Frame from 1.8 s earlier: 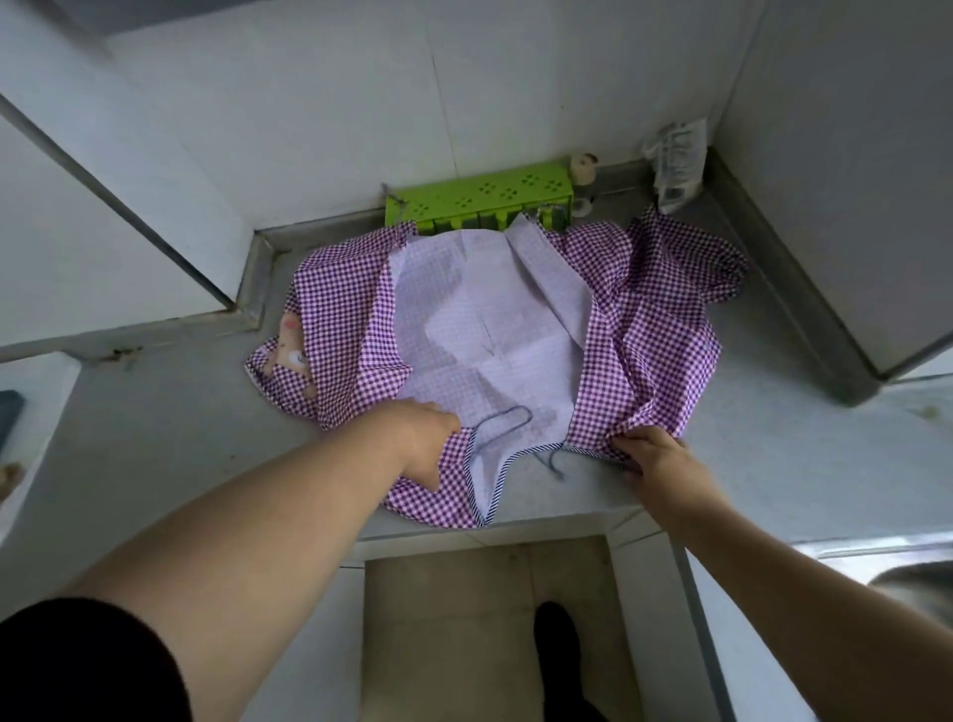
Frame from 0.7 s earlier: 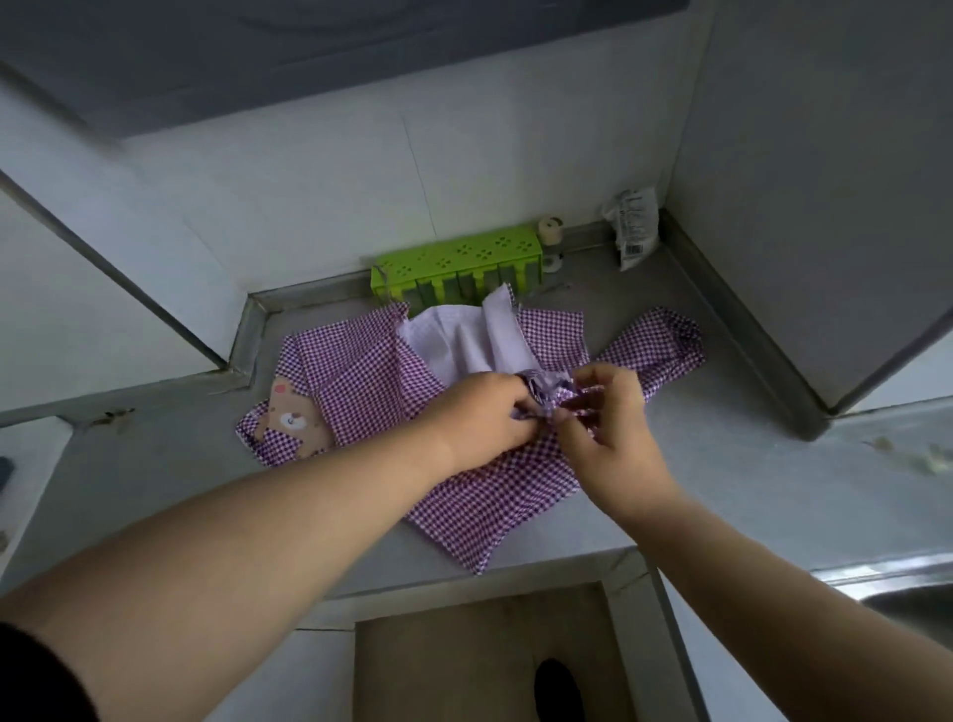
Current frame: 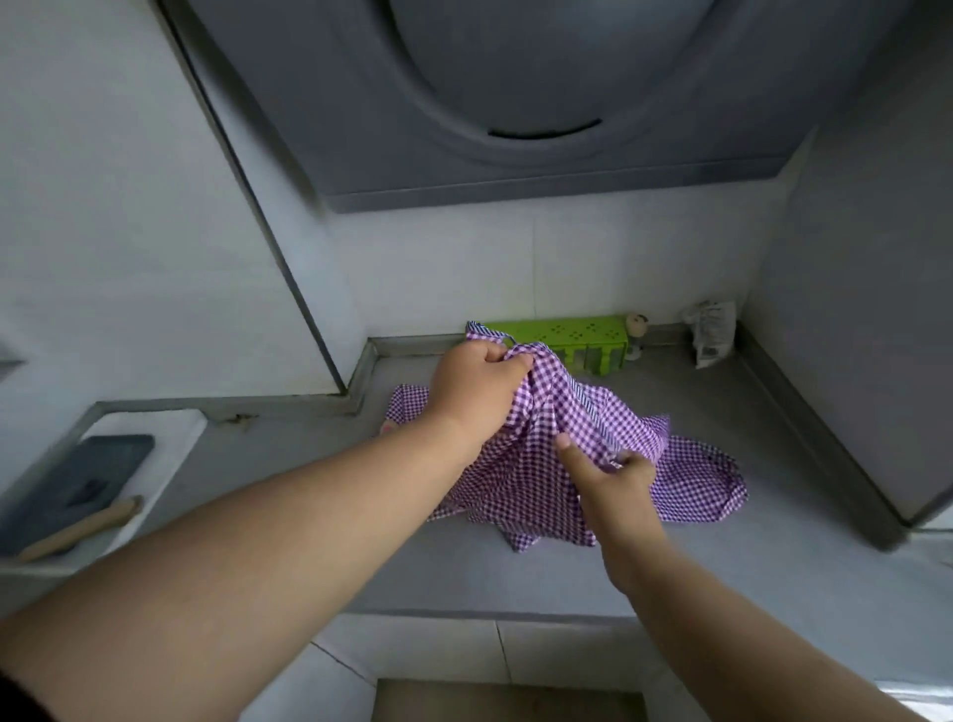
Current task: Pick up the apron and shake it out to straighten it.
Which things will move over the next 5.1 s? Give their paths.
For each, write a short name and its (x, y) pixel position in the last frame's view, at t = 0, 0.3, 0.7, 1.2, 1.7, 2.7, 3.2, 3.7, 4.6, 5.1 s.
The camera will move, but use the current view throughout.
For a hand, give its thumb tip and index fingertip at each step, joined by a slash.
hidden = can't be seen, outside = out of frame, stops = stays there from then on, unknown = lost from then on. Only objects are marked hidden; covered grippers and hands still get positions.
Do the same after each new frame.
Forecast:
purple checkered apron: (554, 454) (421, 504) (164, 693) outside outside outside outside outside outside outside
left hand: (537, 349)/(510, 384) (391, 330)/(395, 363) outside/(3, 416) outside/(124, 484) (239, 437)/(270, 457) outside/(412, 594) (372, 592)/(336, 628) (345, 555)/(354, 548) (317, 693)/(332, 620) outside
right hand: (560, 435)/(602, 455) (367, 466)/(437, 439) (267, 435)/(235, 415) (55, 521)/(108, 493) (519, 493)/(544, 498) (445, 571)/(481, 578) outside/(448, 702) (473, 652)/(472, 612) (515, 663)/(447, 695) (711, 585)/(613, 607)

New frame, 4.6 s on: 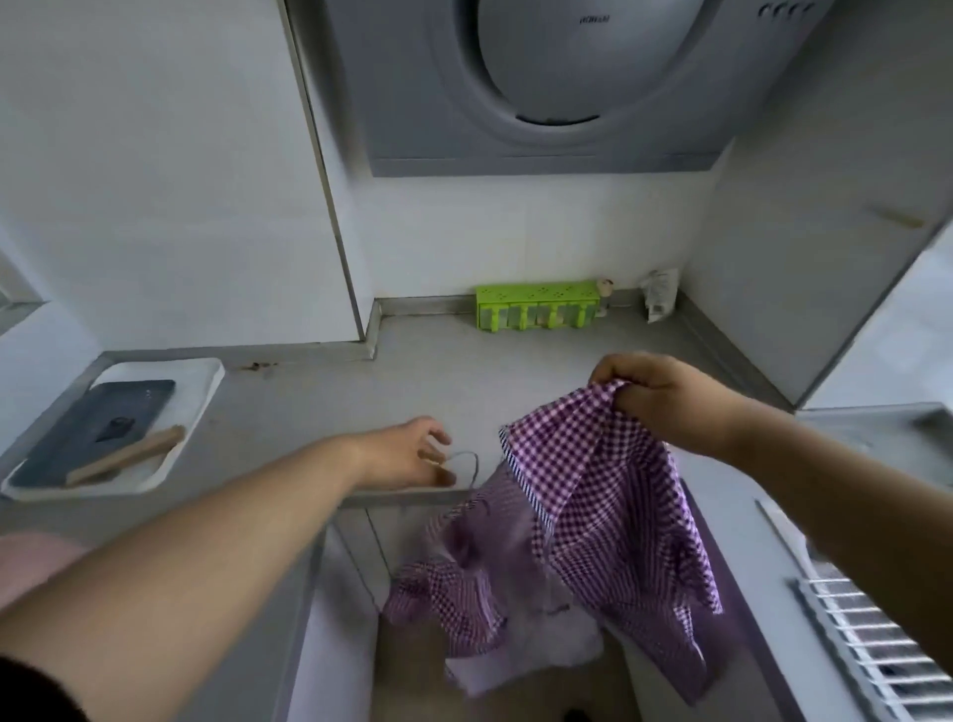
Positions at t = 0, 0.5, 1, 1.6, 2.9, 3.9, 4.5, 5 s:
purple checkered apron: (573, 536) (677, 479) (797, 443) (780, 513) (719, 552) (645, 602) (587, 582) (552, 495)
left hand: (455, 480)/(447, 449) (585, 606)/(595, 519) (643, 543)/(636, 505) (621, 355)/(607, 354) (667, 408)/(666, 406) (524, 469)/(494, 469) (498, 481)/(483, 484) (444, 344)/(428, 371)
right hand: (620, 392)/(590, 402) (743, 275)/(705, 288) outside/(907, 191) outside/(911, 360) (719, 431)/(747, 444) (778, 509)/(792, 525) (700, 491)/(669, 495) (669, 343)/(691, 362)

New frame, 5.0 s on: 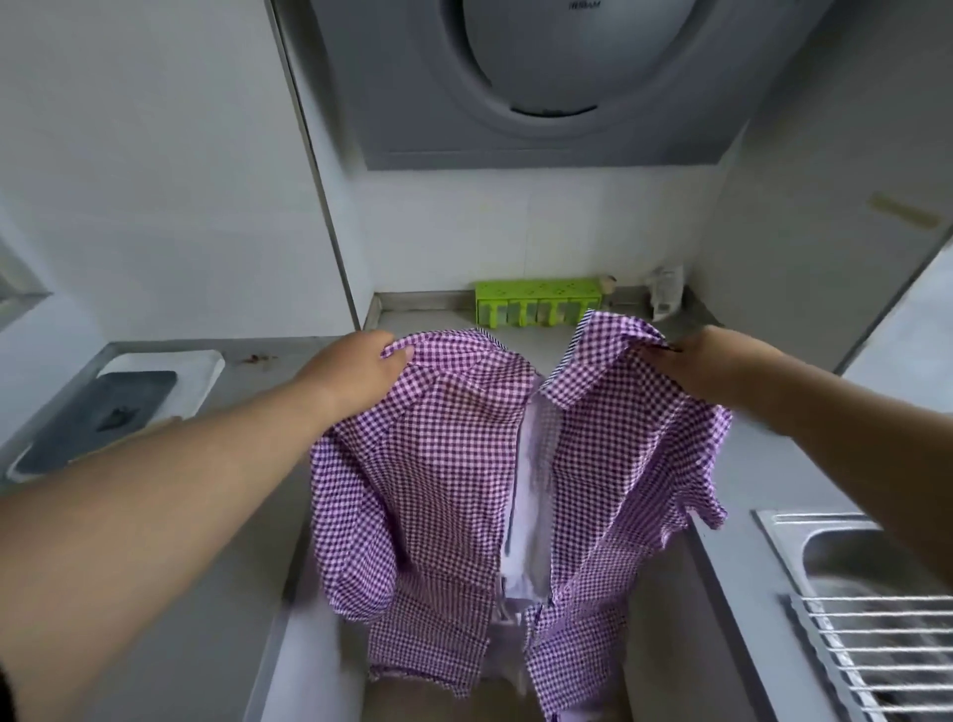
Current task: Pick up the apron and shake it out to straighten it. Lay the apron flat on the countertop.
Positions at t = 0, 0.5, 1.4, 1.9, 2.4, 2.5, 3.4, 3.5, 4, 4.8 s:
purple checkered apron: (514, 499) (492, 423) (497, 382) (497, 411) (507, 415) (507, 415) (510, 405) (507, 406) (505, 410) (516, 379)
left hand: (411, 342)/(397, 369) (405, 287)/(397, 321) (413, 294)/(412, 309) (473, 356)/(443, 330) (512, 411)/(499, 381) (512, 411)/(499, 381) (509, 417)/(498, 377) (507, 416)/(498, 376) (508, 414)/(500, 373) (514, 420)/(500, 389)
right hand: (642, 345)/(667, 365) (624, 300)/(616, 300) (552, 282)/(557, 296) (539, 335)/(544, 346) (579, 357)/(572, 351) (597, 376)/(593, 371) (562, 389)/(562, 391) (576, 409)/(571, 410) (562, 419)/(558, 409) (555, 316)/(553, 317)

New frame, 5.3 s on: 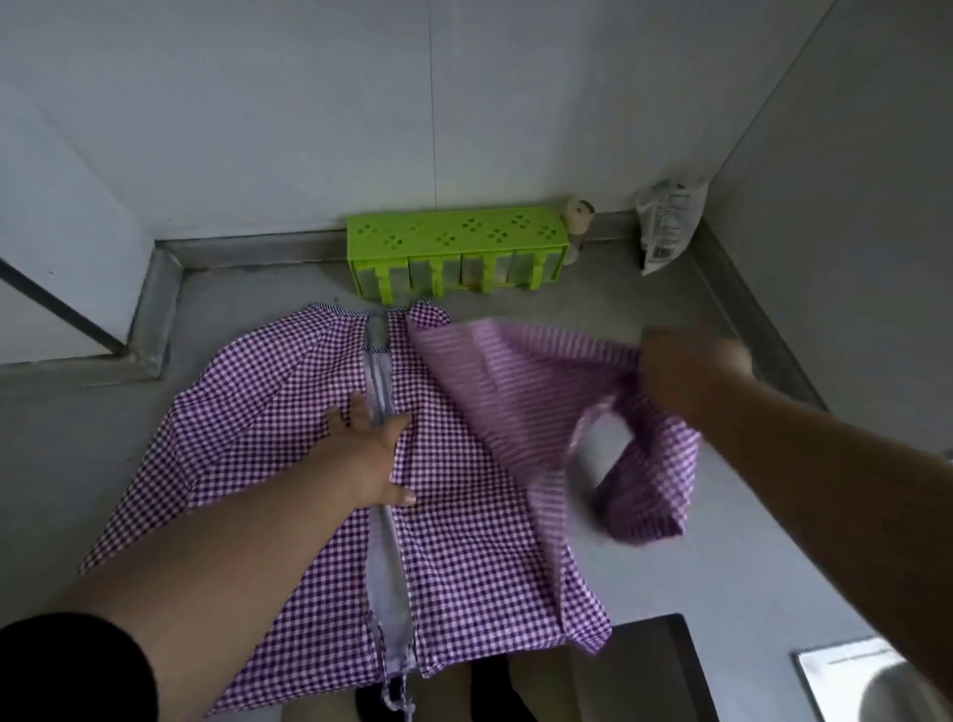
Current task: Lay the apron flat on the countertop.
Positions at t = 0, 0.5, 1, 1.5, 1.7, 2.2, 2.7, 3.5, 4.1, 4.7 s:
purple checkered apron: (417, 484) (395, 486) (388, 485) (376, 492) (380, 488) (366, 493) (363, 497) (351, 498) (358, 488) (350, 495)
left hand: (416, 495)/(402, 409) (386, 506)/(372, 417) (364, 559)/(359, 442) (363, 558)/(360, 442) (357, 547)/(355, 442) (207, 517)/(193, 479) (125, 583)/(125, 592) (64, 582)/(62, 541) (63, 584)/outside (198, 572)/(206, 501)
right hand: (654, 361)/(647, 353) (464, 565)/(427, 508) (429, 609)/(421, 612) (392, 605)/(376, 592) (366, 571)/(380, 522) (352, 540)/(375, 535) (377, 528)/(380, 533) (380, 529)/(388, 533) (392, 528)/(395, 533) (363, 514)/(375, 520)

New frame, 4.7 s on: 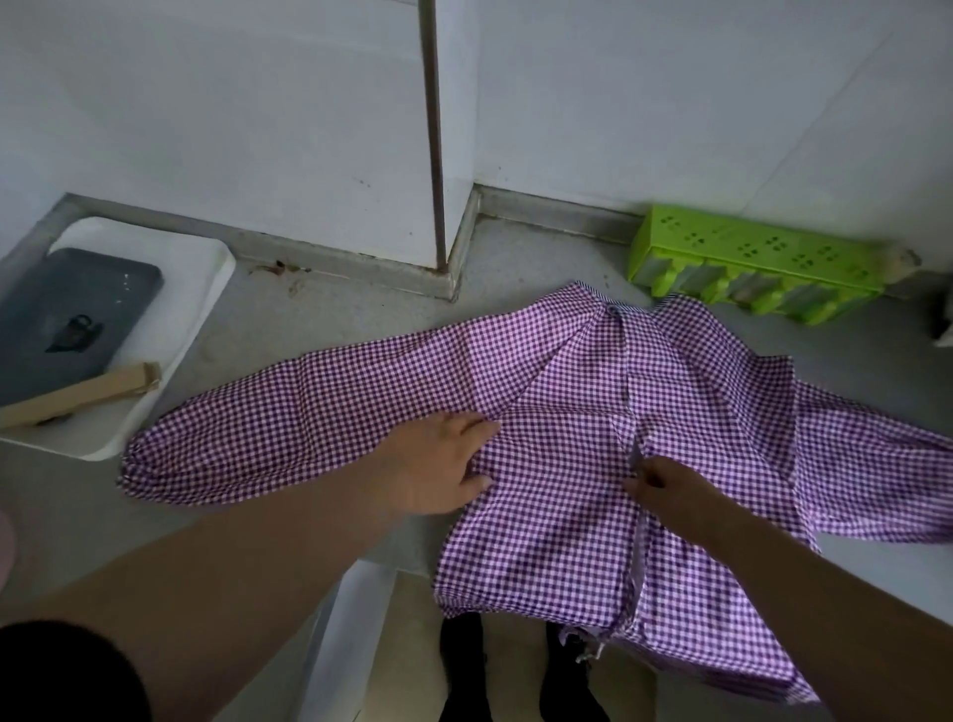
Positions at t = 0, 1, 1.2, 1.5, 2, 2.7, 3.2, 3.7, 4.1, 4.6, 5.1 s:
purple checkered apron: (622, 459) (626, 465) (626, 465) (626, 460) (624, 465) (620, 461) (619, 463) (619, 463) (619, 463) (641, 470) (674, 457)
left hand: (493, 474)/(494, 417) (489, 512)/(489, 405) (489, 518)/(492, 402) (501, 542)/(513, 421) (485, 443)/(451, 441) (465, 413)/(455, 425) (544, 535)/(560, 434) (596, 519)/(564, 426) (609, 525)/(579, 413) (646, 511)/(646, 435) (727, 512)/(754, 439)
right hand: (622, 480)/(630, 489) (629, 581)/(611, 533) (635, 616)/(617, 594) (624, 591)/(628, 587) (611, 573)/(585, 548) (610, 570)/(601, 527) (640, 572)/(618, 517) (623, 585)/(630, 583) (805, 563)/(779, 536) (901, 527)/(925, 544) outside

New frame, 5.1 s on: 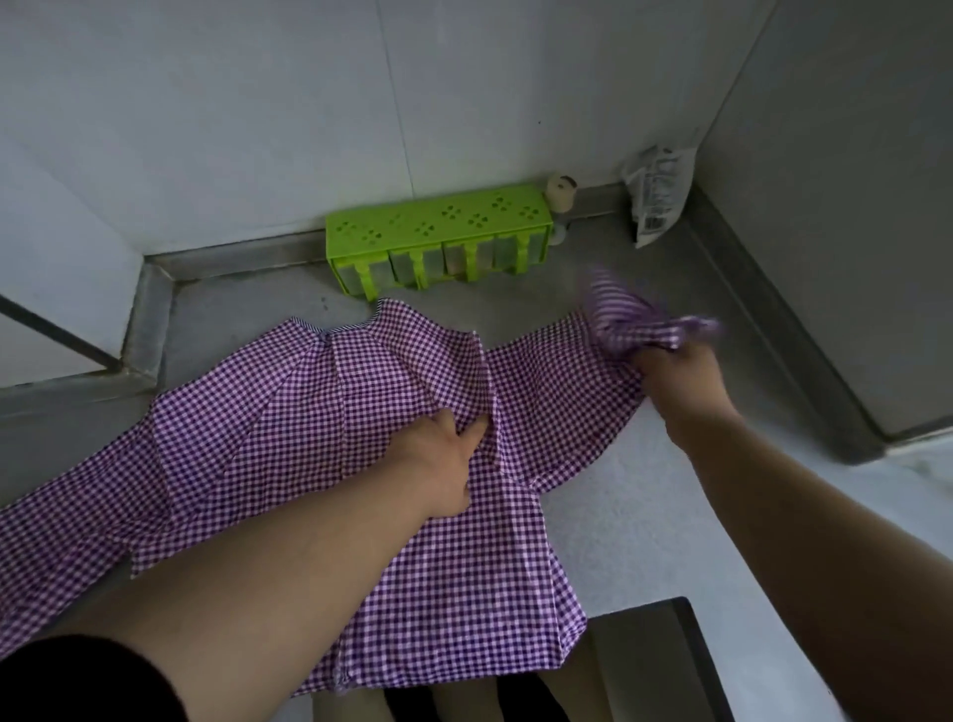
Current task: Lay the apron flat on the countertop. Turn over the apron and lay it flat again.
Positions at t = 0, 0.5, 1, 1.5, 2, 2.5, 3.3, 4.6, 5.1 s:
purple checkered apron: (365, 476) (377, 467) (371, 477) (362, 489) (349, 489) (344, 495) (344, 495) (309, 535) (187, 558)
left hand: (471, 493)/(483, 408) (503, 478)/(480, 403) (501, 506)/(481, 411) (493, 520)/(476, 417) (480, 535)/(470, 427) (486, 536)/(470, 425) (294, 441)/(285, 404) (198, 397)/(205, 418) (46, 327)/(118, 361)
right hand: (644, 343)/(633, 328) (639, 349)/(627, 352) (705, 382)/(735, 389) (556, 578)/(555, 570) (559, 611)/(565, 600) (573, 592)/(581, 577) (449, 532)/(447, 474) (480, 376)/(493, 368) (449, 301)/(434, 291)

